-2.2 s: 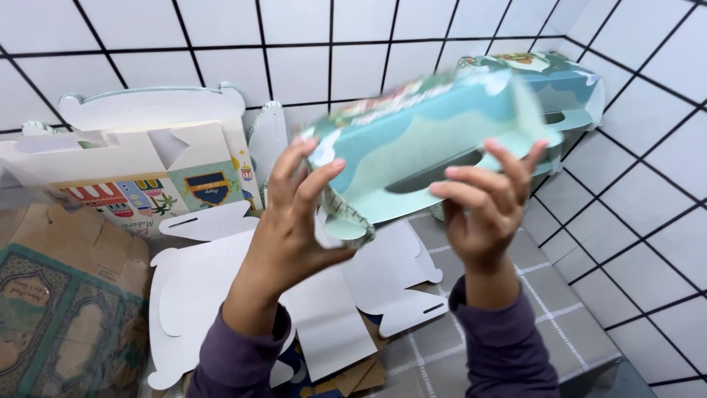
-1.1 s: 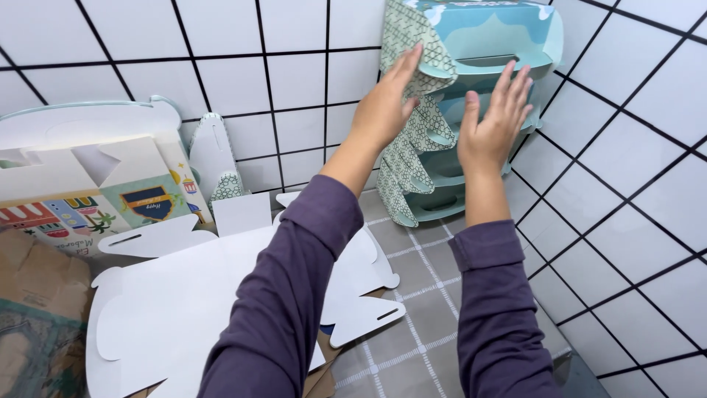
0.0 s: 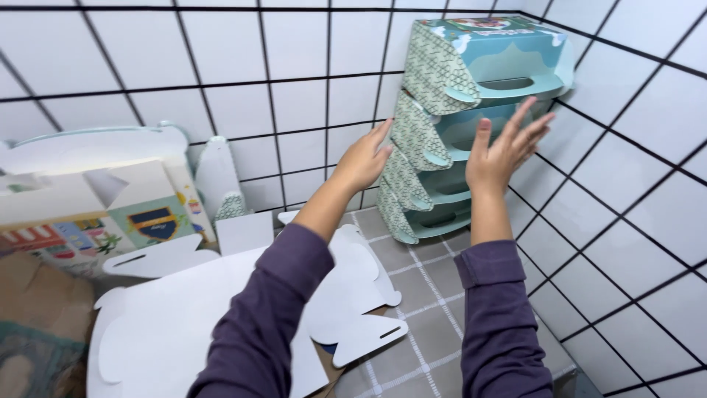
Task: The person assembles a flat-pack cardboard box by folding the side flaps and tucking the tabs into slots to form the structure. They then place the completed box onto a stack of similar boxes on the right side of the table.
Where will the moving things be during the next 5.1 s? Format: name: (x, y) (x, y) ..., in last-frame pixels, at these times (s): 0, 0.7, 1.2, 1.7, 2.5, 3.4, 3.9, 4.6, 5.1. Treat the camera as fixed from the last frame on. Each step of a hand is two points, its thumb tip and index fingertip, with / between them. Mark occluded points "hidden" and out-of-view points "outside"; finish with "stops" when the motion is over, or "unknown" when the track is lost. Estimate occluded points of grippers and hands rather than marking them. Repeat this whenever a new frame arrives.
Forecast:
flat white box blank: (252, 318) (250, 323) (248, 331) (245, 333) (260, 349) (256, 344) (259, 343) (266, 342) (272, 342)
left hand: (389, 144)/(393, 118) (228, 286)/(209, 268) (218, 292)/(194, 277) (212, 293)/(186, 280) (223, 280)/(197, 265) (224, 270)/(197, 260) (230, 263)/(190, 242) (210, 260)/(163, 248) (202, 272)/(155, 262)
right hand: (485, 117)/(533, 97) (254, 263)/(279, 241) (244, 286)/(267, 262) (234, 293)/(263, 265) (248, 275)/(259, 250) (227, 275)/(250, 244) (248, 256)/(280, 223) (282, 244)/(311, 227) (313, 245)/(329, 234)

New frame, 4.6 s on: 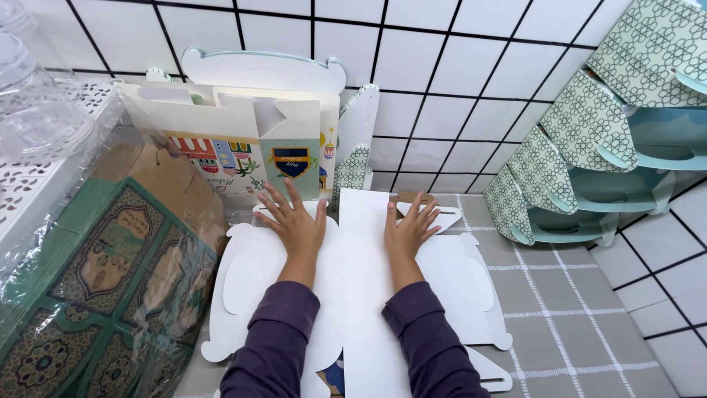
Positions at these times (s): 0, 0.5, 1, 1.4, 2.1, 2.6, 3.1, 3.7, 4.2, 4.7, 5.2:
left hand: (322, 201)/(287, 178) (311, 210)/(274, 189) (303, 206)/(286, 198) (302, 207)/(288, 198) (305, 210)/(288, 198) (319, 212)/(307, 194) (312, 209)/(307, 195) (321, 212)/(307, 193) (312, 207)/(302, 195) (320, 210)/(307, 197) (321, 207)/(305, 198)
right hand: (391, 202)/(420, 193) (417, 212)/(432, 205) (405, 214)/(424, 206) (396, 212)/(412, 200) (370, 193)/(390, 187) (369, 192)/(389, 191) (368, 193)/(377, 195) (339, 215)/(352, 220) (336, 208)/(350, 181) (346, 203)/(358, 186) (354, 202)/(368, 205)

